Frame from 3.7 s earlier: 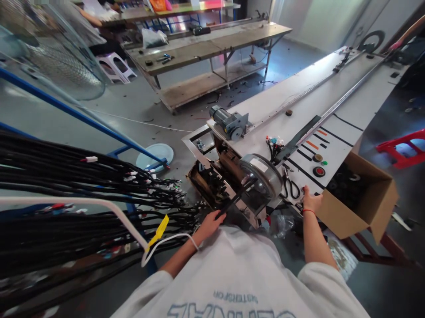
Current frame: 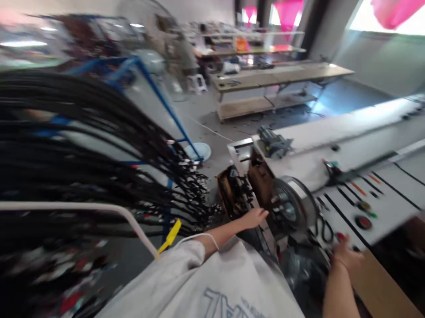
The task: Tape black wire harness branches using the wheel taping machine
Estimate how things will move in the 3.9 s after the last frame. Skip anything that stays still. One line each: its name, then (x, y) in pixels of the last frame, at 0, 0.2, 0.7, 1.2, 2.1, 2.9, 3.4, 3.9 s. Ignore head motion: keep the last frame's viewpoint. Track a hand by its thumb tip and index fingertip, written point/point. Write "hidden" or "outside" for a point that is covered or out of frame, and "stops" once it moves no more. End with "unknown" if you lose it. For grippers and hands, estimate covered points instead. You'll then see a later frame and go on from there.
black wire harness: (271, 215) (274, 208) (257, 218) (264, 213) (255, 220) (272, 209) (269, 207) (282, 211)
left hand: (268, 213)/(265, 223) (268, 212)/(263, 220) (253, 226)/(246, 227) (265, 220)/(262, 221) (254, 228)/(245, 229) (268, 209)/(267, 215) (273, 203)/(271, 213) (285, 214)/(278, 215)
right hand: (338, 229)/(344, 236) (343, 236)/(355, 252) (344, 237)/(354, 252) (344, 238)/(356, 254) (345, 238)/(354, 253) (345, 224)/(362, 228) (292, 172)/(289, 182) (319, 197)/(303, 205)

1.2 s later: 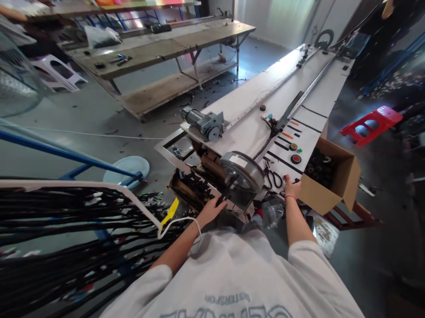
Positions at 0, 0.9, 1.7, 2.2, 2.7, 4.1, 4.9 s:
black wire harness: (222, 196) (217, 207) (227, 188) (226, 187) (237, 185) (234, 187) (230, 190)
left hand: (226, 202)/(224, 204) (217, 215)/(211, 222) (223, 191)/(227, 195) (227, 183)/(230, 191) (240, 185)/(235, 190) (231, 182)/(235, 182) (237, 196)/(227, 203)
right hand: (287, 175)/(296, 181) (288, 175)/(296, 181) (284, 166)/(294, 163) (229, 145)/(232, 155) (258, 157)/(250, 170) (269, 179)/(271, 179) (296, 156)/(298, 153)

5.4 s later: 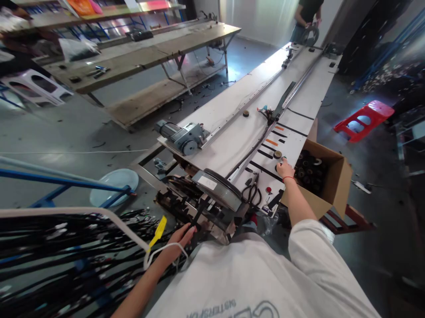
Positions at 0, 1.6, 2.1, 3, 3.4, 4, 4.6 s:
black wire harness: (198, 216) (196, 213) (195, 226) (203, 214) (201, 206) (196, 219) (202, 212)
left hand: (198, 229)/(195, 234) (202, 217)/(203, 215) (190, 239)/(190, 245) (201, 219)/(201, 225) (200, 212)/(201, 223) (186, 230)/(191, 236) (200, 216)/(203, 223)
right hand: (279, 164)/(283, 160) (202, 214)/(194, 206) unknown

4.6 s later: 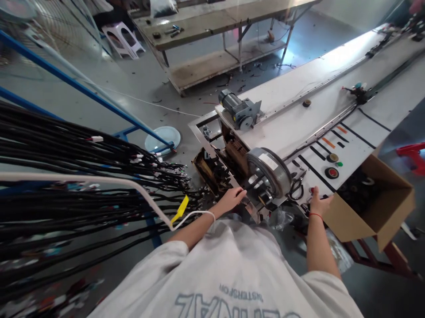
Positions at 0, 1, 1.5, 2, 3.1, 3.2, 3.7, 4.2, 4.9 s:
black wire harness: (246, 187) (306, 145) (255, 183) (247, 188) (242, 193) (242, 192) (245, 188) (238, 196) (247, 188)
left hand: (246, 190)/(244, 198) (273, 205)/(263, 177) (264, 206)/(255, 182) (242, 193)/(241, 203) (237, 199)/(236, 208) (239, 198)/(238, 206) (247, 195)/(244, 197) (229, 205)/(227, 210) (248, 190)/(247, 191)

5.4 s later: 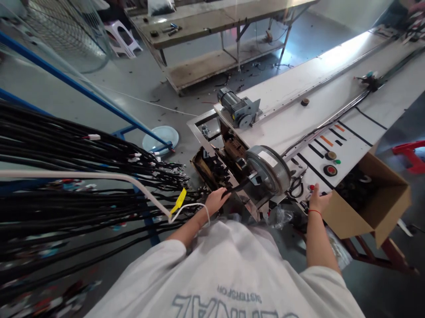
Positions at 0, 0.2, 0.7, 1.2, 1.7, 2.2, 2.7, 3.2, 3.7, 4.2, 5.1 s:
black wire harness: (236, 188) (231, 187) (258, 179) (243, 194) (225, 198) (225, 200) (228, 205) (236, 206) (244, 189) (240, 192) (251, 182)
left hand: (230, 194)/(229, 195) (220, 188)/(219, 187) (264, 207)/(258, 180) (240, 202)/(236, 195) (220, 202)/(223, 213) (223, 208)/(218, 217) (224, 216)/(224, 222) (227, 222)/(228, 224) (240, 193)/(243, 202) (236, 198)/(236, 205) (248, 180)/(250, 190)
right hand: (316, 184)/(328, 189) (316, 184)/(326, 189) (316, 185)/(327, 190) (315, 197)/(323, 192) (232, 184)/(231, 187) (222, 199)/(223, 199) (231, 205)/(231, 202) (238, 196)/(233, 201) (315, 186)/(323, 193) (313, 185)/(323, 194) (314, 186)/(323, 196)

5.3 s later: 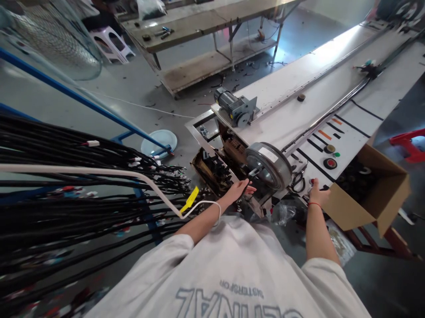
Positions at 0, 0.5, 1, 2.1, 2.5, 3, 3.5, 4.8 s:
black wire harness: (251, 178) (254, 173) (242, 188) (247, 183) (244, 187) (249, 182) (244, 189) (258, 178)
black scissors: (299, 181) (299, 181) (299, 181) (299, 181) (299, 181) (299, 181) (299, 181) (297, 172)
left hand: (249, 177)/(252, 183) (256, 172)/(244, 157) (243, 191)/(240, 196) (250, 178)/(247, 188) (243, 193)/(240, 200) (250, 182)/(248, 191) (241, 196)/(242, 199) (260, 180)/(255, 178)
right hand: (314, 180)/(323, 189) (314, 179)/(323, 189) (314, 180)/(323, 188) (317, 179)/(323, 189) (314, 180)/(324, 188) (315, 180)/(323, 188) (314, 179)/(323, 188) (292, 171)/(295, 172)

